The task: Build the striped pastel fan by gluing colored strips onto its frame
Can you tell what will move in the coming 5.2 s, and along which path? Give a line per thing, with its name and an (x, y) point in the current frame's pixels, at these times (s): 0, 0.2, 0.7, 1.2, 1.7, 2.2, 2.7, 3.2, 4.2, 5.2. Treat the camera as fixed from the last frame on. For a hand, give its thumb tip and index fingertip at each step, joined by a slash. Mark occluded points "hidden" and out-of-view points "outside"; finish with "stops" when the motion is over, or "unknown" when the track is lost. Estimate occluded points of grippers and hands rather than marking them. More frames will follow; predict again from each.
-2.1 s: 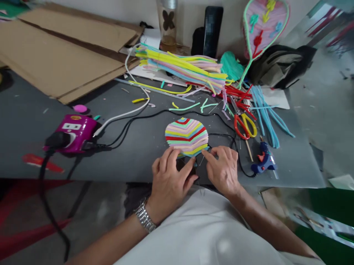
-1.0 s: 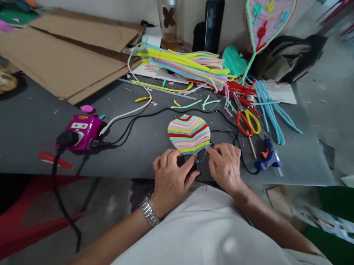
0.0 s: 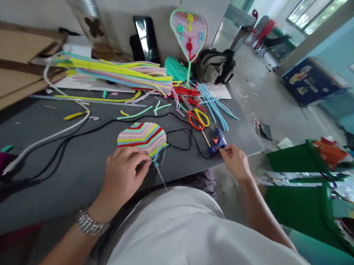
blue hot glue gun: (219, 141) (219, 142) (237, 128) (196, 142) (181, 155) (181, 155) (181, 155) (180, 155) (180, 157) (209, 143)
short light blue pipe cleaner: (155, 157) (148, 151) (136, 146) (145, 149) (145, 151) (146, 150) (146, 150) (146, 150) (145, 151) (152, 157)
left hand: (146, 159)/(147, 162) (139, 157)/(141, 159) (126, 156)/(128, 158) (134, 158)/(138, 160) (135, 158)/(139, 159) (136, 158)/(138, 159) (136, 158)/(138, 159) (136, 158)/(138, 159) (136, 158)/(138, 159) (143, 162)/(145, 163)
right hand: (221, 150)/(224, 154) (219, 143)/(220, 157) (230, 135)/(231, 138) (187, 159)/(189, 156) (175, 164)/(178, 161) (177, 164)/(178, 159) (177, 164)/(179, 159) (177, 164)/(178, 158) (178, 166)/(181, 161) (201, 164)/(198, 160)

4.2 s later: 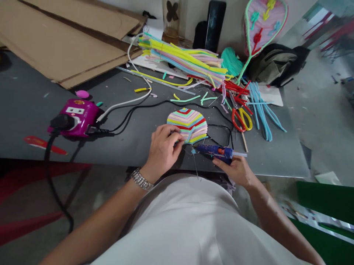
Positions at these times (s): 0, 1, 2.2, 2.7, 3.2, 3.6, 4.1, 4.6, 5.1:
blue hot glue gun: (219, 152) (261, 153) stops
short light blue pipe cleaner: (189, 136) (195, 143) stops
left hand: (180, 140)/(182, 142) (187, 145)/(188, 147) (186, 143)/(186, 147) stops
right hand: (214, 160)/(215, 156) (244, 166)/(242, 161) (196, 140)/(196, 145) (196, 141)/(196, 144) (196, 140)/(197, 145) (196, 140)/(197, 145) (197, 141)/(197, 145) (195, 141)/(198, 146) (194, 142)/(197, 145)

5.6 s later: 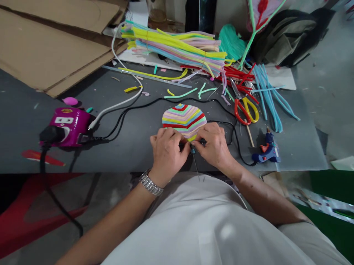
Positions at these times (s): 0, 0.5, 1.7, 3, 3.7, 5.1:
striped pipe-cleaner fan: (184, 121) (184, 122) (185, 123) (186, 125) (192, 138) (152, 88)
short light blue pipe cleaner: (191, 143) (191, 143) (192, 142) (193, 143) (200, 154) (180, 93)
left hand: (186, 142)/(183, 145) (185, 142)/(182, 145) (179, 147)/(185, 143) (160, 139)/(166, 137) (197, 131)/(208, 112) (141, 107)/(147, 110)
right hand: (195, 140)/(198, 144) (194, 140)/(197, 143) (202, 144)/(194, 144) (206, 158)/(205, 161) (215, 179)/(211, 166) (260, 108)/(267, 93)

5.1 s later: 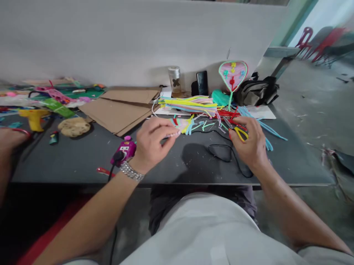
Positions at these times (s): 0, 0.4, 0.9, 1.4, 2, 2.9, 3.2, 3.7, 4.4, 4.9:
striped pipe-cleaner fan: (180, 127) (178, 163) (179, 166) stops
short light blue pipe cleaner: (190, 127) (193, 162) (194, 162) (195, 163) stops
left hand: (175, 134)/(177, 135) (189, 184)/(190, 179) (188, 168)/(191, 161) (189, 168)/(192, 160) (190, 167)/(193, 161) (191, 168)/(192, 161) (190, 167)/(192, 161) (190, 168)/(191, 162) (190, 168)/(192, 161) (190, 167)/(193, 159)
right hand: (233, 131)/(233, 124) (215, 162)/(216, 164) (205, 160)/(201, 162) (195, 149)/(191, 151) (191, 149)/(188, 149) (192, 151)/(189, 153) (193, 152)/(190, 154) (190, 155)/(192, 161) (193, 154)/(191, 157) (195, 150)/(191, 152)

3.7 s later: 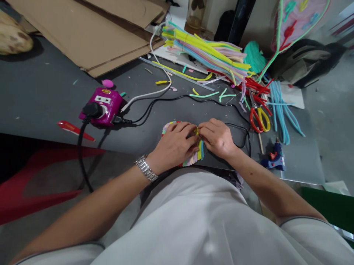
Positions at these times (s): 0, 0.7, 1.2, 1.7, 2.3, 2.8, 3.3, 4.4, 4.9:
blue hot glue gun: (276, 158) (276, 158) (276, 158) (276, 158) (272, 158) (315, 156) (245, 132) (225, 124) (231, 125)
left hand: (196, 146)/(198, 139) (197, 146)/(200, 138) (196, 145)/(202, 137) (198, 130)/(198, 129) (202, 127)/(196, 128) (199, 124)/(196, 128) (199, 128)/(197, 129) (197, 124)/(195, 126) (198, 140)/(200, 138)
right hand: (200, 131)/(199, 138) (203, 130)/(199, 134) (205, 126)/(199, 126) (247, 141)/(243, 138) (270, 157)/(269, 174) (297, 163)/(298, 165) (238, 135)/(232, 134) (216, 126)/(216, 127) (223, 125)/(221, 127)

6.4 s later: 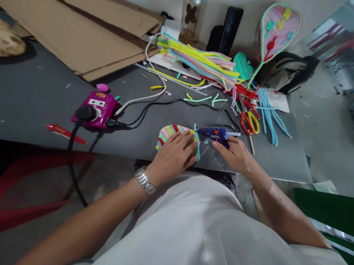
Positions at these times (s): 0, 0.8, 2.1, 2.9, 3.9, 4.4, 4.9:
blue hot glue gun: (217, 135) (216, 135) (218, 135) (227, 166) stops
right hand: (213, 142)/(211, 145) (212, 143)/(212, 148) (214, 142)/(215, 147) (225, 174)/(228, 179) stops

